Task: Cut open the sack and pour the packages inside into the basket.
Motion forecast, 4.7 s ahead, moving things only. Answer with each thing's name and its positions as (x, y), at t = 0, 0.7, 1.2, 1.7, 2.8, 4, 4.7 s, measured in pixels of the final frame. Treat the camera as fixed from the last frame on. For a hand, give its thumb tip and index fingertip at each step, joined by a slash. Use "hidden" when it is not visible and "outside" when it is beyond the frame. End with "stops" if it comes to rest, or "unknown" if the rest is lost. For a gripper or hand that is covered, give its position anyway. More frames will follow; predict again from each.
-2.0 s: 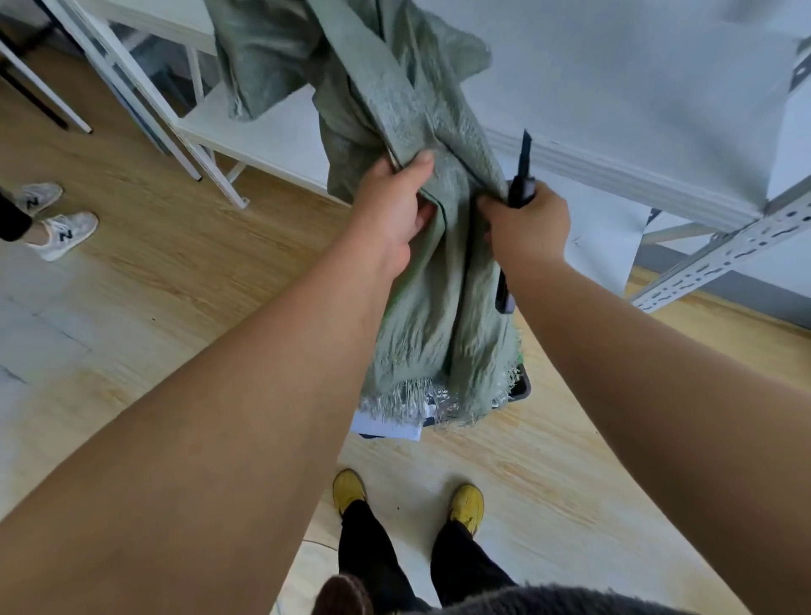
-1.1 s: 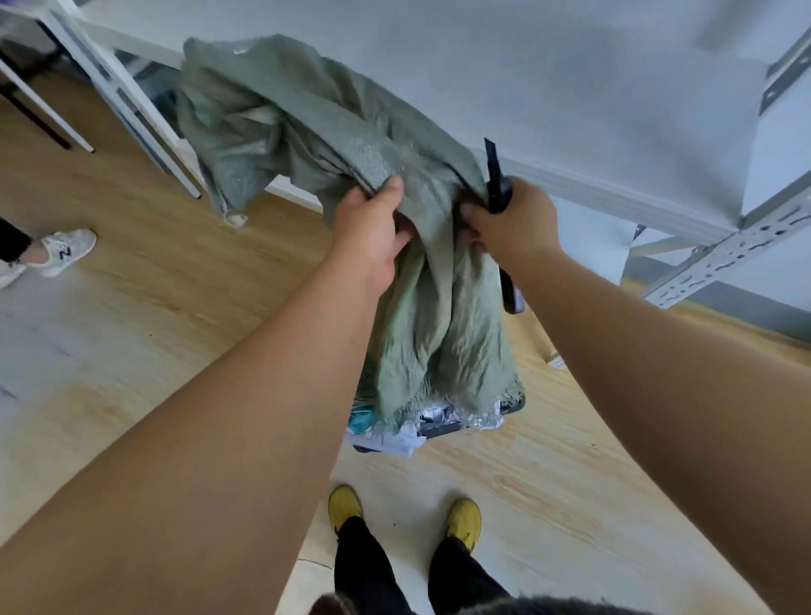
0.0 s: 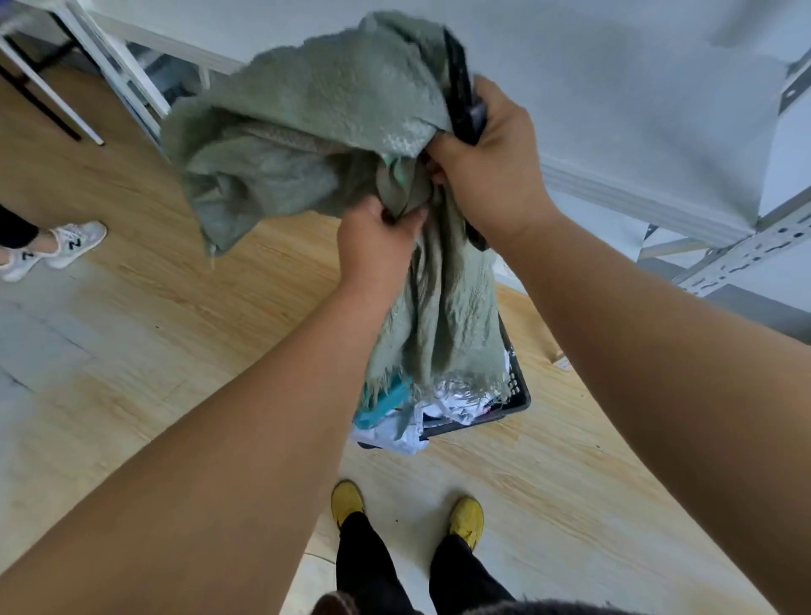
green woven sack: (393, 184) (404, 239) (408, 253) (403, 202) (398, 211) (349, 185) (360, 208)
black utility knife: (465, 127) (485, 186) (493, 226) (473, 126) (470, 152) (440, 188) (438, 162)
left hand: (429, 206)/(414, 202) (416, 188)/(405, 184) (418, 243)/(391, 216) (429, 174)/(429, 177) (424, 222)/(382, 201) (373, 136)/(359, 130) (386, 219)/(335, 194)
right hand: (423, 139)/(429, 105) (425, 169)/(459, 135) (459, 216)/(467, 206) (435, 133)/(439, 102) (426, 137)/(442, 135) (397, 169)/(411, 171) (390, 148)/(409, 148)

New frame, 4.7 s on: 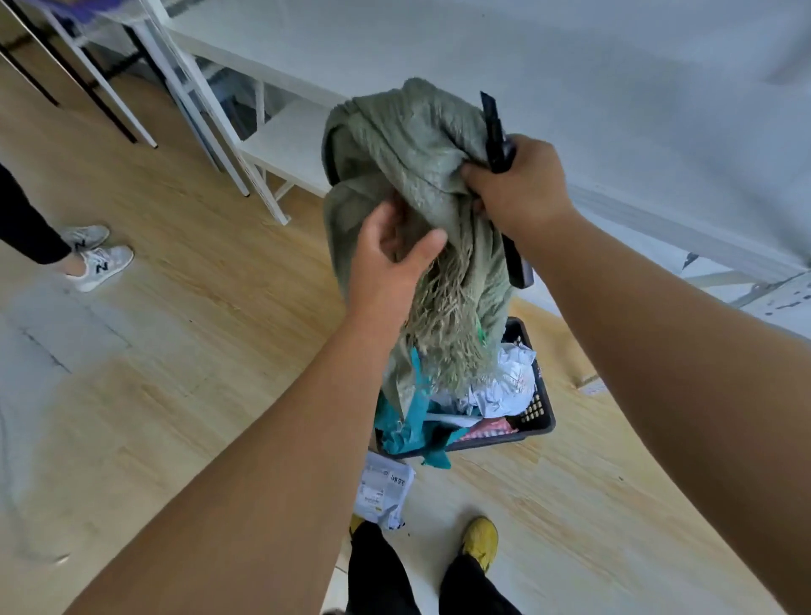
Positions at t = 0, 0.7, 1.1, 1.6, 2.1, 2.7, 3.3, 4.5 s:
green woven sack: (424, 222) (367, 186) (398, 202) (425, 208) (423, 211) (403, 196) (400, 208) (342, 183)
black utility knife: (504, 184) (475, 250) (504, 196) (523, 177) (507, 187) (506, 256) (518, 245) (517, 215)
left hand: (450, 234)/(399, 208) (428, 170)/(409, 175) (432, 140)/(411, 150) (457, 230)/(399, 219) (418, 217)/(411, 213) (403, 155)/(398, 154) (391, 176)/(385, 194) (385, 138)/(371, 147)
right hand: (459, 168)/(478, 170) (454, 244)/(450, 235) (472, 190)/(477, 187) (504, 162)/(504, 170) (451, 168)/(472, 148) (463, 230)/(505, 223) (480, 221)/(483, 229) (478, 186)/(484, 191)

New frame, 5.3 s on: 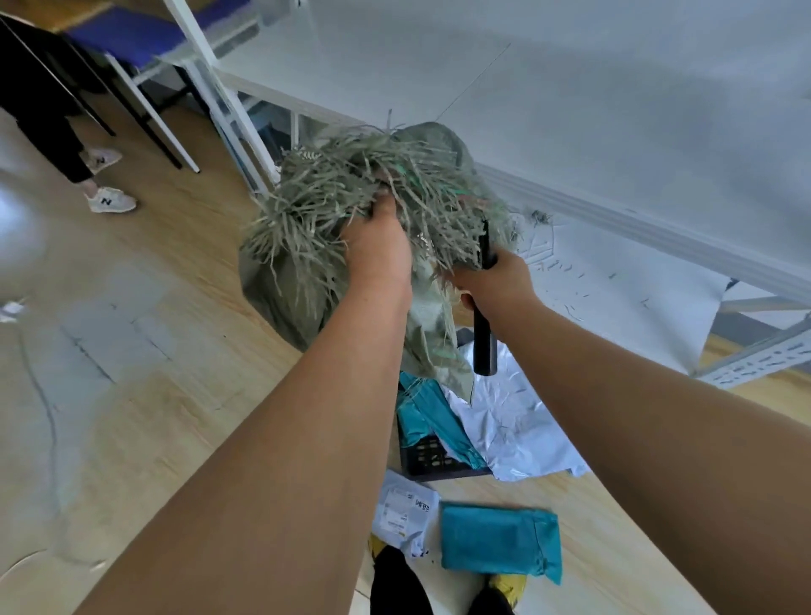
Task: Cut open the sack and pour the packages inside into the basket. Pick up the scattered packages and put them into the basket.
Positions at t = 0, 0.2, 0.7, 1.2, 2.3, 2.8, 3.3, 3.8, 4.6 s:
green woven sack: (367, 241) (361, 244) (347, 282) (303, 292) (270, 385) (74, 403) outside outside (178, 467)
black utility knife: (485, 298) (470, 272) (447, 227) (444, 307) (373, 345) (186, 367) (15, 381) (164, 373) (467, 451)
left hand: (381, 193)/(374, 212) (371, 180)/(363, 212) (434, 281)/(415, 291) (345, 224)/(361, 226) (224, 307)/(234, 312) outside outside (18, 400)/(44, 417) (384, 417)/(375, 394)
right hand: (450, 273)/(467, 271) (447, 251)/(453, 243) (399, 201)/(415, 201) (404, 274)/(400, 275) (323, 319)/(325, 313) (131, 346)/(143, 336) outside (127, 368)/(144, 361) (441, 419)/(457, 416)

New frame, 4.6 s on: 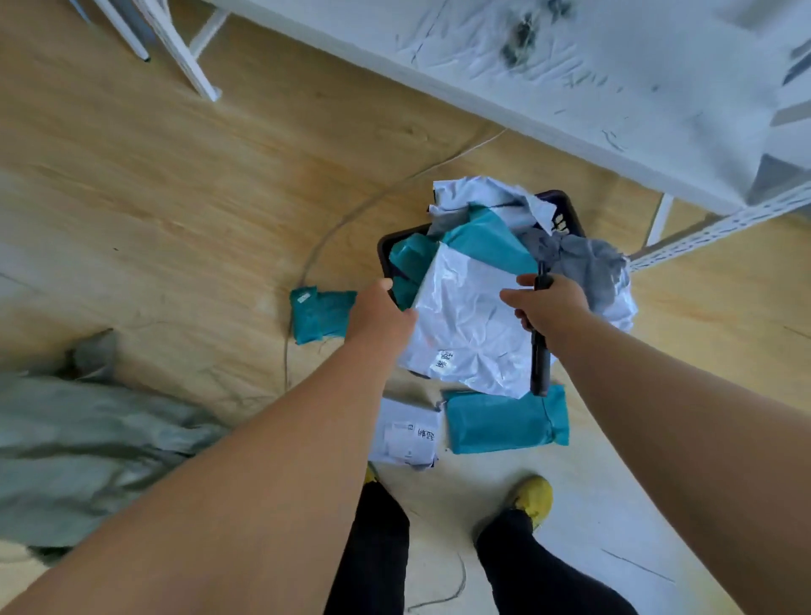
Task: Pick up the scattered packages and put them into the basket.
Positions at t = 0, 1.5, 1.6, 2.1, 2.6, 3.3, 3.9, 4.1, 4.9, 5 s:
black utility knife: (541, 330) hidden hidden (547, 321) (584, 386) (514, 397) (569, 345) (598, 299) (596, 293) (591, 304)
long teal package: (507, 420) (507, 420) (507, 420) (507, 420) (507, 420) (502, 426) (550, 383) (573, 353) (559, 254) (562, 257)
large pale grey package with red writing: (471, 323) (492, 284) (487, 285) (464, 284) stops
crumpled grey package: (589, 273) (592, 310) (585, 314) (554, 307) (569, 332) stops
left hand: (413, 305)/(386, 277) (512, 294)/(526, 250) (517, 301)/(527, 259) (502, 315)/(514, 284) (533, 393)/(538, 381) (496, 409)/(486, 394) (552, 380)/(544, 378) (574, 338)/(570, 344) (561, 295)/(570, 282) (563, 288)/(571, 282)
right hand: (498, 293)/(514, 286) (632, 275)/(634, 265) (599, 283)/(601, 282) (543, 294)/(537, 297) (603, 343)/(596, 349) (525, 404)/(521, 395) (565, 351)/(571, 356) (595, 303)/(595, 303) (577, 296)/(584, 295) (565, 317)/(576, 307)

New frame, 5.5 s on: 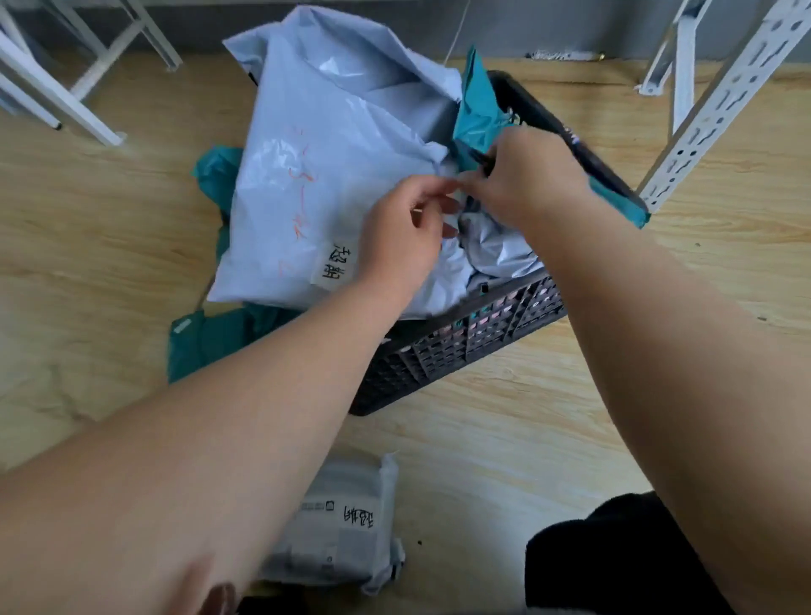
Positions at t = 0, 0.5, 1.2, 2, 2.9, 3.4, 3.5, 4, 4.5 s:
black utility knife: (492, 162) (391, 407) (426, 501) hidden (503, 91) (494, 118) (428, 125) (169, 328) (223, 357)
small grey labelled package: (332, 524) (332, 524) (347, 517) (618, 350) (492, 140) (525, 151) (534, 157) stops
long teal package: (494, 133) (495, 237) stops
small teal package: (209, 342) (209, 342) (209, 342) (209, 342) (209, 342) (209, 342) (209, 342) (209, 342) (184, 345)
left hand: (426, 205)/(454, 190) (312, 427)/(325, 439) (301, 431)/(290, 457) (544, 335)/(542, 351) (459, 158)/(434, 113) (452, 169)/(446, 136) (370, 141)/(385, 115) (96, 276)/(102, 268) (164, 356)/(150, 350)
right hand: (461, 179)/(487, 177) (342, 430)/(356, 435) (367, 480)/(388, 497) (596, 211)/(652, 214) (486, 100)/(508, 111) (482, 127)/(496, 111) (401, 127)/(414, 111) (98, 291)/(116, 307) (198, 345)/(198, 350)

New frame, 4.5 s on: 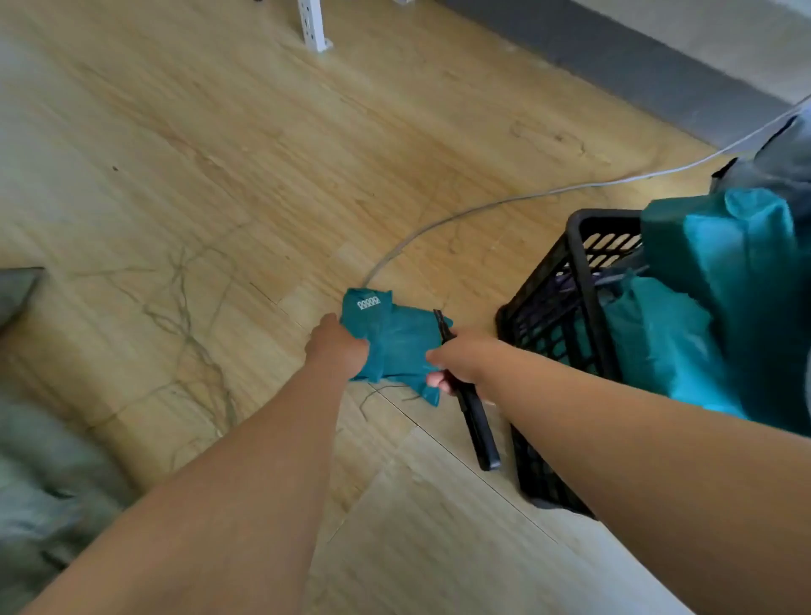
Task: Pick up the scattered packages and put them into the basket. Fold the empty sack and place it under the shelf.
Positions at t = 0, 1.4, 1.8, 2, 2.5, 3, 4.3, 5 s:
green woven sack: (51, 488) (51, 488) (51, 488) (51, 488) (51, 488) (51, 488) outside outside
black utility knife: (466, 393) (793, 139) outside outside outside outside (396, 528) (334, 514)
small teal package: (395, 342) (610, 63) outside outside outside outside hidden hidden
left hand: (361, 341)/(332, 320) (515, 14)/(498, 38) outside outside outside (788, 562)/(758, 513) (113, 581)/(106, 570) (259, 482)/(284, 449)
right hand: (438, 362)/(430, 366) (751, 76)/(807, 113) outside outside outside outside (372, 533)/(370, 526) (259, 560)/(302, 500)

